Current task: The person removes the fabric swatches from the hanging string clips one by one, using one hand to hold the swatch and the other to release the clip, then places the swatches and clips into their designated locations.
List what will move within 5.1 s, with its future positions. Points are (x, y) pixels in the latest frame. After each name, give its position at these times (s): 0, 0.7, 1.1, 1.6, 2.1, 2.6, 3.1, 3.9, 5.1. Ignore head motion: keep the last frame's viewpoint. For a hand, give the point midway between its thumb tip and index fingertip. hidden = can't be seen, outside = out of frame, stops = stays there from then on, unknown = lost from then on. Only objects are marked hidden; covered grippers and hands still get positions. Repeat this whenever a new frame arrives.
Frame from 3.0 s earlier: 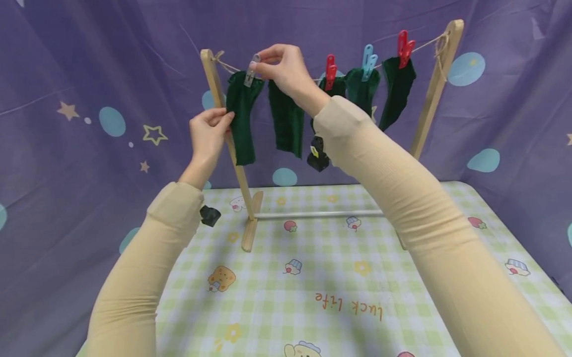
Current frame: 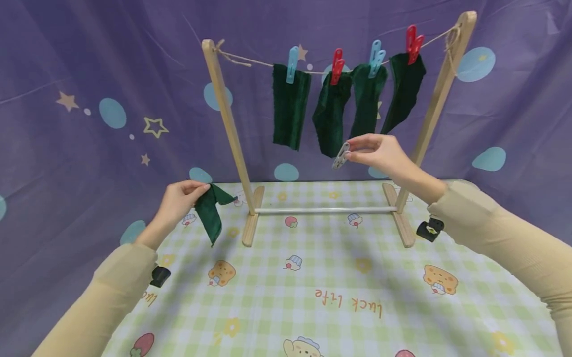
dark green fabric swatch: (210, 209) (212, 231) (213, 238) (213, 242) (210, 245) (209, 252) (209, 254) (211, 262) (211, 262)
gray clothespin: (341, 155) (365, 196) (376, 213) (376, 222) (373, 224) (372, 228) (373, 230) stops
left hand: (202, 186) (203, 210) (203, 218) (203, 222) (201, 225) (195, 235) (192, 240) (193, 230) (241, 171)
right hand: (340, 149) (364, 191) (374, 208) (376, 218) (372, 221) (375, 227) (376, 227) (377, 219) (346, 156)

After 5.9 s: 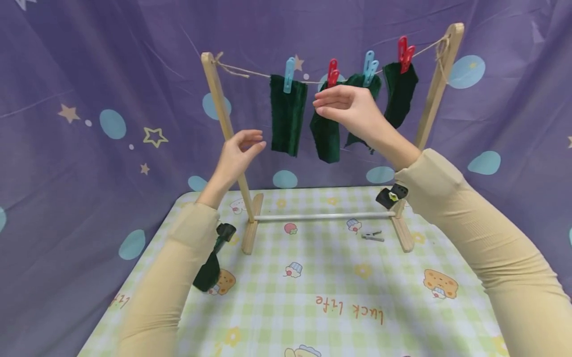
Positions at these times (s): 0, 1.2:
left hand: (257, 137) (267, 130)
right hand: (309, 103) (289, 62)

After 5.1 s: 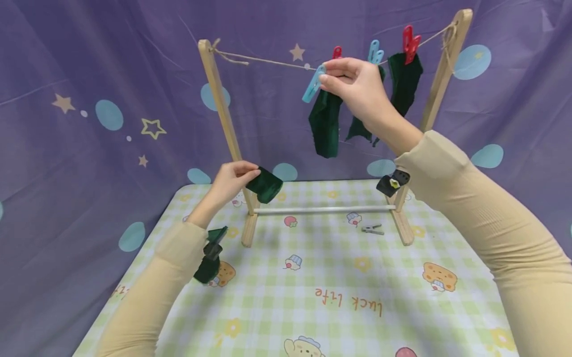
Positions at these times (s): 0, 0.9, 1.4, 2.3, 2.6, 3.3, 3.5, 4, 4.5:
dark green fabric swatch: (265, 184) (244, 205) (232, 215) (230, 221) (231, 230) (231, 243) (231, 245) (229, 253) (224, 259)
light blue clothespin: (314, 84) (353, 152) (360, 181) (366, 219) (368, 224) (367, 235) (368, 236) (370, 240) (373, 242)
left hand: (253, 171) (233, 190) (221, 201) (217, 209) (219, 220) (220, 243) (219, 247) (212, 259) (206, 268)
right hand: (314, 74) (351, 145) (357, 175) (366, 213) (368, 220) (370, 231) (370, 233) (375, 237) (377, 241)

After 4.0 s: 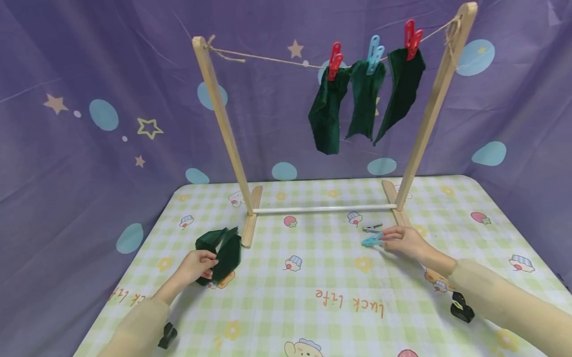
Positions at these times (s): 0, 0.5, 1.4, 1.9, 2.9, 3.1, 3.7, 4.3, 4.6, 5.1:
dark green fabric swatch: (227, 256) (222, 261) (221, 264) (221, 271) stops
left hand: (210, 261) (204, 270) (202, 265) (218, 239) (250, 189) (259, 177) (279, 146) (293, 120) (300, 113) (306, 111)
right hand: (376, 238) (378, 241) (382, 237) (377, 219) (369, 173) (365, 161) (355, 121) (348, 88) (343, 78) (340, 65)

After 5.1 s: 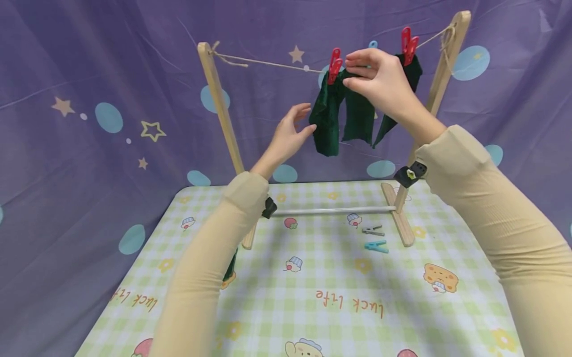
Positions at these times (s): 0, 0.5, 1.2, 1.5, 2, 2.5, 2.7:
right hand: (340, 70) (335, 59) (333, 53) (332, 52) (330, 59) stops

